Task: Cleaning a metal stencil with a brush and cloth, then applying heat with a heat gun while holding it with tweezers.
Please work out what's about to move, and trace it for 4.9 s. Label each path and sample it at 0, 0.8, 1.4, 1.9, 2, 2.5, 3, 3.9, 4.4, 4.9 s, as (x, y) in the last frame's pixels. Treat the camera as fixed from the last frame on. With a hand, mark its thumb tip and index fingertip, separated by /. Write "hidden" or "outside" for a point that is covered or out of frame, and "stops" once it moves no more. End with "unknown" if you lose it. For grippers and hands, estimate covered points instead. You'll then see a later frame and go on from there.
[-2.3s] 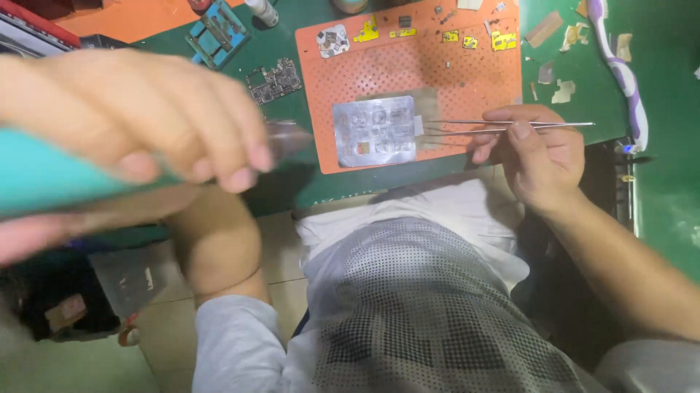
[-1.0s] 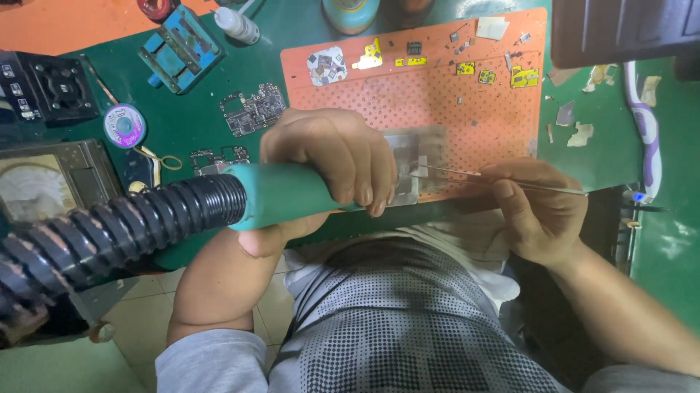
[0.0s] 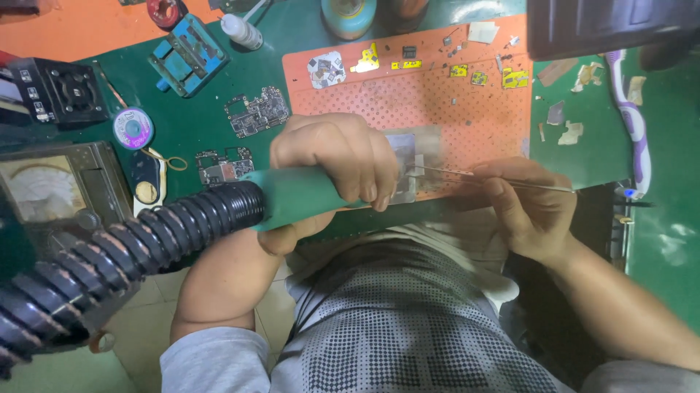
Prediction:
teal heat gun with black hose: (297, 196) (311, 203) (311, 201) (307, 201) (312, 200) (316, 198) (313, 196) stops
left hand: (268, 251)/(356, 197) (288, 263)/(356, 206) (284, 254)/(361, 194) (291, 255)/(363, 190) (294, 255)/(364, 191) (300, 255)/(364, 192) stops

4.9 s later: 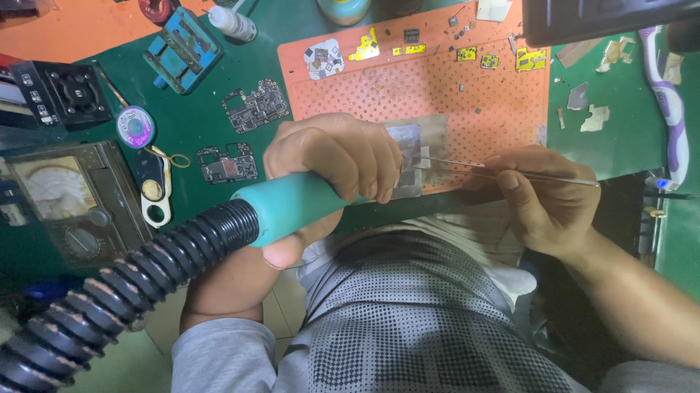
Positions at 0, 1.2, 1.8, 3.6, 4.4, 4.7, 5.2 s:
teal heat gun with black hose: (291, 205) (306, 211) (291, 211) hidden hidden hidden hidden
metal tweezers: (510, 172) (510, 172) (507, 172) (506, 153) outside (584, 240) (553, 244)
crumpled white tissue: hidden hidden hidden outside outside (486, 238) (444, 283)
right hand: (504, 174)/(490, 168) (505, 175)/(494, 165) (503, 175)/(489, 169) (537, 195)/(531, 177) outside (632, 294)/(606, 271) (591, 294)/(566, 276)

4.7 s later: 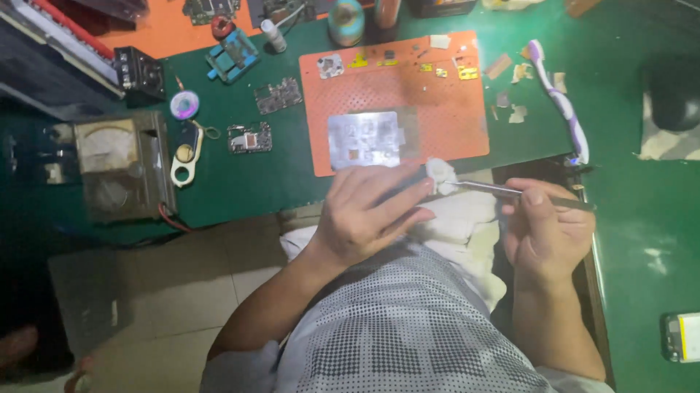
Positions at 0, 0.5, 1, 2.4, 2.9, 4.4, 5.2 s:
metal tweezers: (516, 194) (495, 196) (474, 195) (537, 132) (619, 94) stops
crumpled white tissue: (440, 176) (407, 189) (385, 194) (297, 182) (269, 171) stops
purple and white toothbrush: (560, 100) (560, 100) (560, 100) (560, 100) (560, 100) (594, 84) (538, 57)
small tan sandpaper scrap: (560, 82) (560, 82) (560, 82) (560, 82) (560, 82) (560, 82) (525, 77)
white tape strip: (400, 135) (400, 135) (400, 135) (400, 135) (400, 135) (399, 136) (378, 114)
left hand: (432, 211)/(427, 185) (403, 192)/(401, 188) (387, 201)/(377, 183) (301, 184)/(297, 175) (271, 170)/(268, 167) (362, 156)/(357, 132) (346, 172)/(361, 163)
right hand: (534, 189)/(521, 186) (509, 192)/(494, 190) (487, 191)/(476, 190) (523, 175)/(520, 169) (624, 133)/(613, 119) (598, 130)/(610, 109) (524, 83)/(527, 78)

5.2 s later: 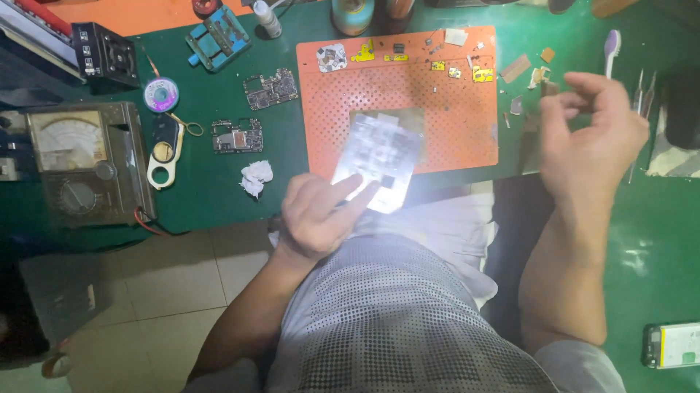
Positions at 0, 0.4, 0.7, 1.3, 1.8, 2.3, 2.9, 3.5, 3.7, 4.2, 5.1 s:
metal stencil: (378, 162) (385, 159) (382, 157) (370, 154) (372, 152) (374, 149) (374, 151) (377, 154) (375, 152) (377, 156) (361, 184)
small tan sandpaper scrap: (550, 90) (400, 148) hidden hidden hidden hidden hidden hidden hidden hidden (571, 116)
white tape strip: (387, 120) (391, 123) (391, 122) (390, 122) (385, 127) (385, 125) (385, 125) (386, 128) (382, 126) (386, 126) (420, 158)
left hand: (354, 193)/(371, 184) (385, 190)/(396, 178) (381, 184)/(391, 175) (367, 179)/(381, 175) (370, 186)/(375, 193) (369, 188)/(380, 192) (371, 185)/(383, 186) (373, 184)/(381, 188) (371, 184)/(381, 187) (374, 187)/(386, 194) (358, 199)/(331, 163)
right hand: (551, 98)/(554, 93) (411, 146)/(401, 147) (395, 139)/(390, 136) (401, 138)/(389, 136) (411, 156)/(388, 144) (402, 152)/(386, 142) (406, 146)/(390, 141) (414, 137)/(396, 137) (410, 140)/(396, 138) (412, 146)/(394, 144) (581, 118)/(590, 101)

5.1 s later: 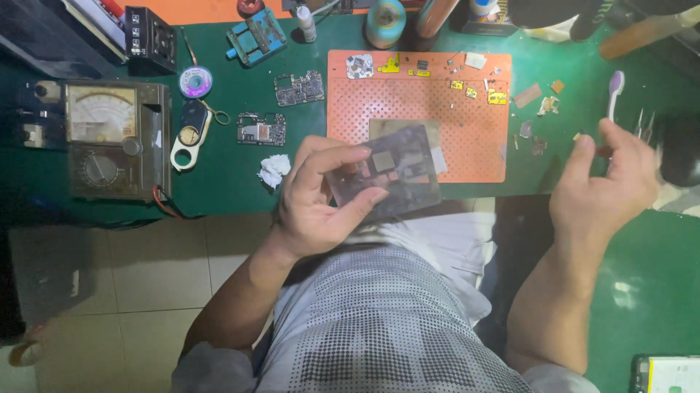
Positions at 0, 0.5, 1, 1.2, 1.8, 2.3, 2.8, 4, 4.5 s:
metal stencil: (385, 175) (399, 192) (407, 204) (407, 206) (398, 215) (372, 174) (363, 171) stops
white tape strip: (439, 160) (469, 190) (455, 197) (450, 200) (435, 207) (463, 197) (448, 205) (428, 209) (402, 194)
tiny dark chip: hidden hidden hidden hidden (434, 210) (456, 199) (443, 207) (433, 215) hidden
left hand: (378, 191)/(360, 152) (405, 202)/(356, 120) (416, 206)/(389, 179) (416, 207)/(389, 179) (407, 221)/(379, 196) (390, 187)/(373, 136) (428, 226)/(411, 166) (421, 219)/(412, 169) (393, 209)/(371, 156)
right hand: (586, 141)/(595, 127) (463, 194)/(465, 188) (471, 201)/(459, 197) (469, 200)/(457, 199) (457, 200)/(449, 201) (481, 195)/(472, 198) (465, 202)/(459, 207) (430, 213)/(432, 214) (439, 148)/(436, 153)

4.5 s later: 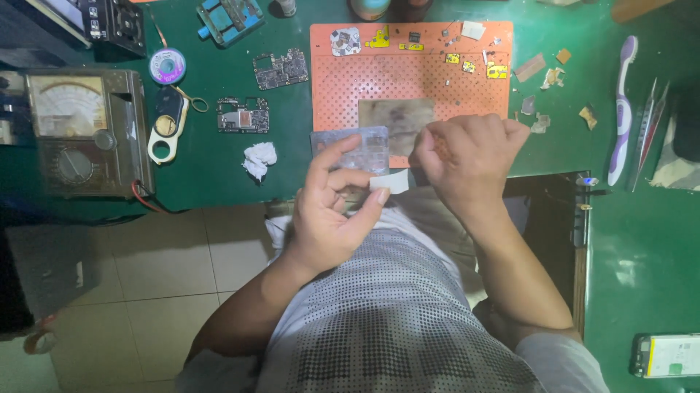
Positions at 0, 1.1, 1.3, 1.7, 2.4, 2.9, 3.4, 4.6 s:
metal stencil: (352, 153) (352, 153) (352, 153) (352, 153) (352, 153) (352, 153) (352, 153) (332, 187)
crumpled white tissue: (259, 159) (259, 159) (259, 159) (259, 159) (259, 159) (268, 160) (354, 199) hidden
white tape strip: (389, 182) (411, 182) (403, 195) (431, 196) (464, 197) (617, 72) (602, 83) (602, 83)
left hand: (383, 197)/(357, 139) (398, 186)/(391, 151) (397, 189)/(391, 152) (399, 217)/(387, 165) (317, 181)/(316, 163) (271, 164)/(263, 159) (346, 211)/(345, 210) (338, 191)/(325, 190)
right hand: (434, 128)/(430, 133) (411, 191)/(412, 190) (411, 200)/(405, 194) (407, 216)/(412, 200) (480, 192)/(481, 185) (625, 86)/(623, 80) (481, 190)/(480, 187) (683, 160)/(691, 160)

